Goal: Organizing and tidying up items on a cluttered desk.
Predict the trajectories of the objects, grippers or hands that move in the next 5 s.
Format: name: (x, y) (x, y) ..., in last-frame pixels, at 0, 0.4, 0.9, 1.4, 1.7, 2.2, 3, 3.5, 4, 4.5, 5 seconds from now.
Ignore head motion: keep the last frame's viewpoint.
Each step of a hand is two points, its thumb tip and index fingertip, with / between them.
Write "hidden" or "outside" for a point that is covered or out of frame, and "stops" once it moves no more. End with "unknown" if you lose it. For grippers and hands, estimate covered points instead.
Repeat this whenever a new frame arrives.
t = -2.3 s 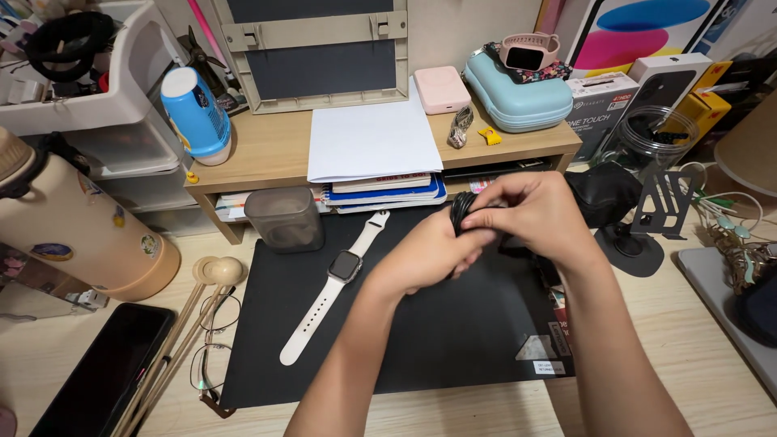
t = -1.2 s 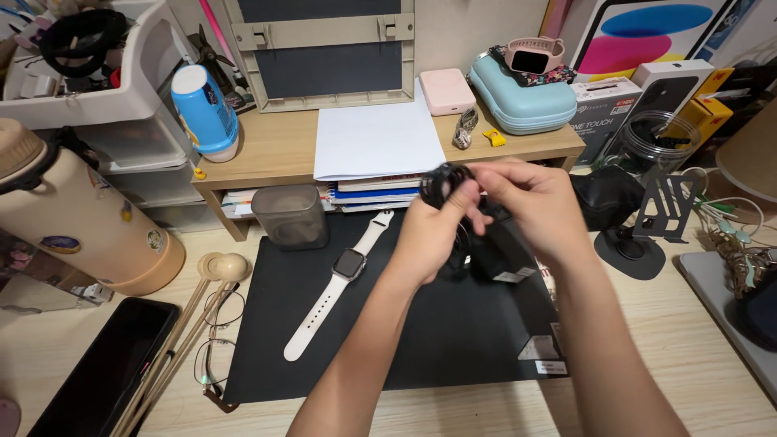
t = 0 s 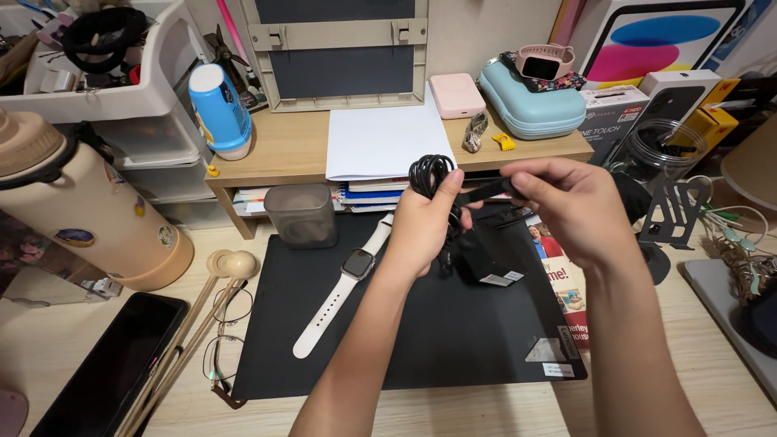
black power adapter with coiled cable: (466, 231) (465, 233) (469, 236) (458, 220) (461, 218) (472, 197) (458, 185) (460, 223) (458, 226) (489, 198) (501, 191)
left hand: (457, 172)/(471, 189) (460, 177)/(462, 197) (475, 187)/(478, 210) (456, 173)/(464, 181) (456, 175)/(467, 185) (463, 177)/(457, 181) (487, 214)/(476, 216) (447, 193)/(464, 207) (417, 187)/(433, 213) (467, 214)/(473, 207) (482, 209)/(484, 197)
right hand: (523, 179)/(513, 171) (541, 170)/(539, 160) (490, 193)/(486, 182) (466, 229)/(454, 203) (446, 238)/(449, 200) (462, 210)/(456, 203) (464, 213)/(471, 191) (462, 244)/(458, 205) (467, 253)/(471, 248) (486, 220)/(490, 228) (493, 201)/(494, 210)

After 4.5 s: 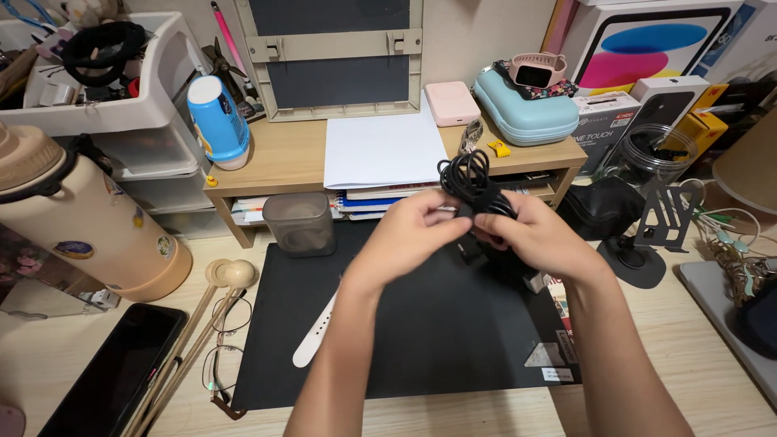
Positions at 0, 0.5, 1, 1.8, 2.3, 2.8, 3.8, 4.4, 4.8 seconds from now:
black power adapter with coiled cable: (481, 204) (492, 197) (450, 202) (458, 203) (475, 216) (470, 225) (478, 215) (477, 205) (468, 188)
left hand: (460, 220)/(466, 213) (474, 215)/(475, 203) (467, 202)/(465, 191) (441, 178)/(401, 134) (475, 192)/(478, 168) (452, 178)/(480, 179) (489, 198)/(489, 181) (485, 190)/(482, 162) (483, 187)/(475, 156)
right hand: (479, 225)/(483, 233) (485, 206)/(486, 215) (445, 227)/(452, 209) (447, 222)/(460, 209) (457, 227)/(456, 195) (476, 208)/(461, 208) (481, 185)/(463, 180) (474, 190)/(463, 183) (465, 193)/(464, 172)

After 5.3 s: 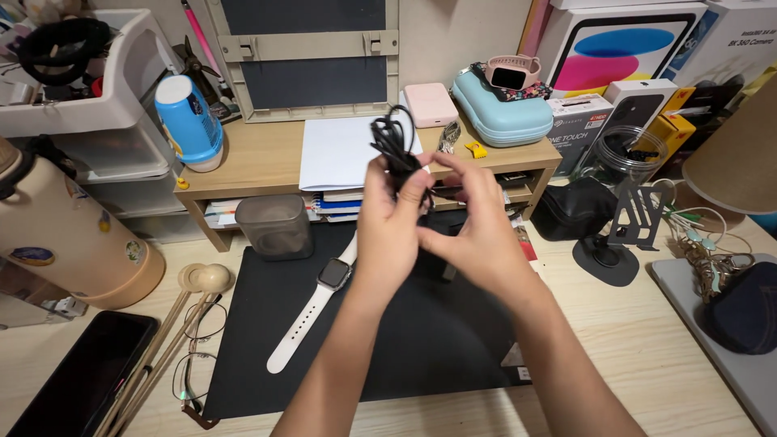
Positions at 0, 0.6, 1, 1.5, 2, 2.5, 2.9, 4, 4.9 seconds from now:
black power adapter with coiled cable: (408, 182) (405, 206) (411, 205) (462, 211) (451, 192) (504, 166) (570, 148) (595, 136) (467, 144)
dark grey metal phone stand: (623, 234) (623, 234) (623, 234) (623, 234) (623, 234) (623, 234) (623, 234) (606, 245) (478, 234)
left hand: (421, 174)/(414, 158) (383, 163)/(377, 152) (361, 162)/(339, 150) (441, 219)/(413, 187) (461, 213)/(443, 197) (519, 178)/(485, 159) (565, 147)/(555, 143) (589, 138)/(581, 129) (457, 151)/(454, 141)
right hand: (420, 228)/(434, 155) (412, 249)/(429, 175) (458, 232)/(450, 196) (483, 186)/(497, 155) (461, 206)/(466, 160) (543, 234)/(543, 209) (694, 184)/(667, 194) (631, 207)/(621, 209) (498, 183)/(489, 184)

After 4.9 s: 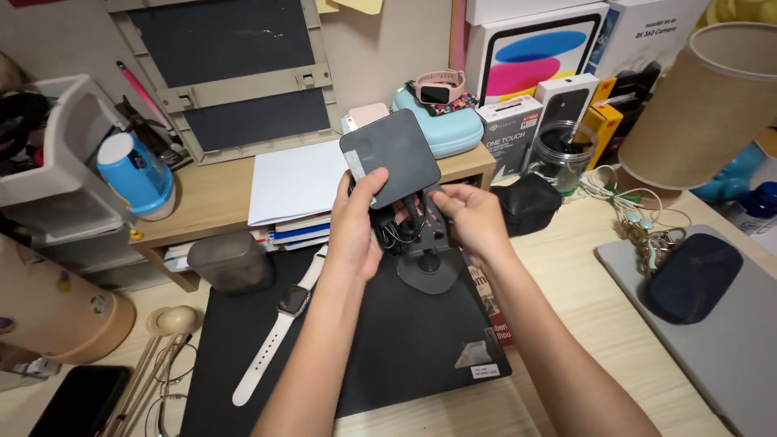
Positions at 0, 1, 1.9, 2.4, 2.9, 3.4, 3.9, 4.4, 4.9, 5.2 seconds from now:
black power adapter with coiled cable: (391, 164) (560, 129) (520, 119) (516, 121) (537, 137) (510, 122) (503, 129) (500, 139) stops
dark grey metal phone stand: (425, 243) (425, 223) stops
black zip pouch: (527, 204) (534, 206) (523, 185) stops
clear round jar: (560, 158) (560, 158) (560, 158) (561, 145) (576, 129) (608, 96) stops
left hand: (379, 172)/(381, 161) (552, 133)/(539, 129) (514, 126)/(501, 121) (511, 127)/(496, 120) (513, 146)/(501, 141) (522, 169)/(510, 154) (511, 162)/(510, 159) (505, 163)/(502, 165) (502, 172)/(498, 174) (504, 177)/(502, 176)
right hand: (437, 192)/(430, 194) (505, 225)/(556, 183) (531, 197)/(548, 163) (548, 167)/(557, 154) (557, 127)/(547, 132) (518, 126)/(519, 95) (518, 130)/(498, 108) (513, 142)/(500, 108) (521, 167)/(524, 147) (514, 147)/(512, 114)

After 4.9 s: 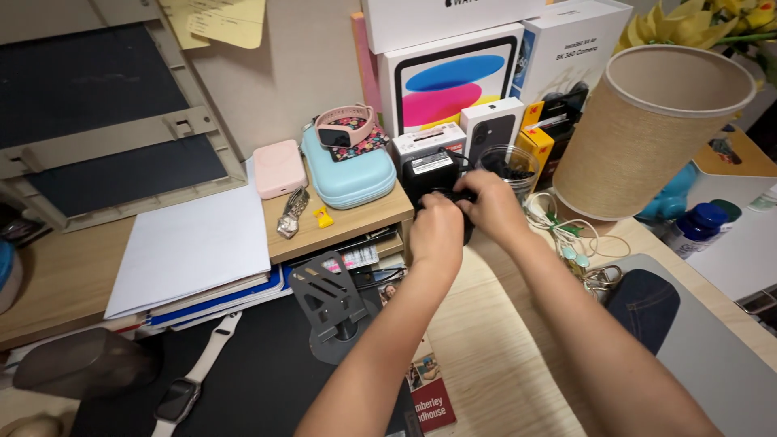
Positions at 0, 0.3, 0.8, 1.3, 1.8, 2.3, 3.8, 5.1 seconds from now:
black power adapter with coiled cable: (433, 177) (430, 179) (440, 206) (460, 184) stops
translucent grey plastic container: (83, 365) (83, 365) (83, 365) (83, 365) (83, 365) (83, 365) (102, 362) (495, 243)
left hand: (439, 210)/(436, 211) (442, 214)/(440, 213) (470, 216)/(474, 208) (452, 171)/(436, 171) (441, 172)/(429, 161) (436, 186)/(433, 172) (42, 365)/(33, 345) (491, 257)/(464, 211)
right hand: (458, 205)/(459, 183) (444, 187)/(437, 150) (468, 195)/(454, 183) (476, 189)/(472, 168) (468, 185)/(454, 153) (485, 191)/(459, 146) (94, 395)/(82, 328) (508, 256)/(502, 200)

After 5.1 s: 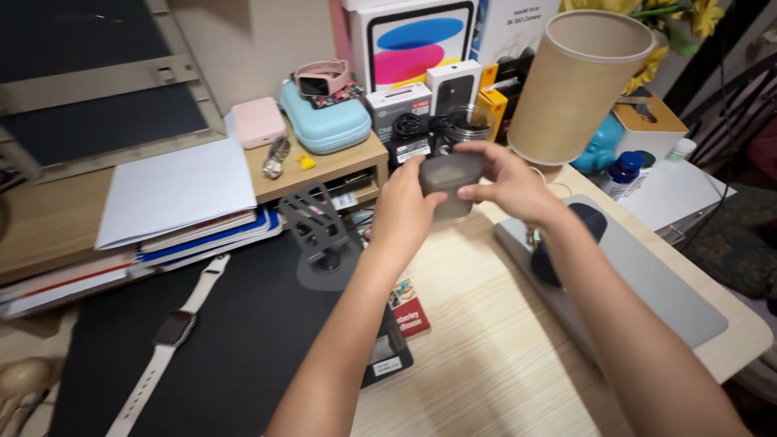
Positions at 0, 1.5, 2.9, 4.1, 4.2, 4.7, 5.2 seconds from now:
translucent grey plastic container: (449, 185) (424, 198) stops
white cable with green tie: (552, 185) (516, 180) (523, 184) (527, 176) (526, 177) (531, 184) (533, 186)
left hand: (446, 192)/(423, 154) (500, 198)/(493, 173) (515, 189)/(514, 177) (518, 182)/(513, 184) (518, 180)/(511, 181) (529, 187)/(523, 179) (529, 177)/(521, 175)
right hand: (460, 192)/(454, 146) (545, 194)/(546, 182) (535, 194)/(539, 183) (547, 184)/(544, 167) (545, 180)/(544, 172) (544, 183)/(543, 180) (545, 187)/(544, 185)

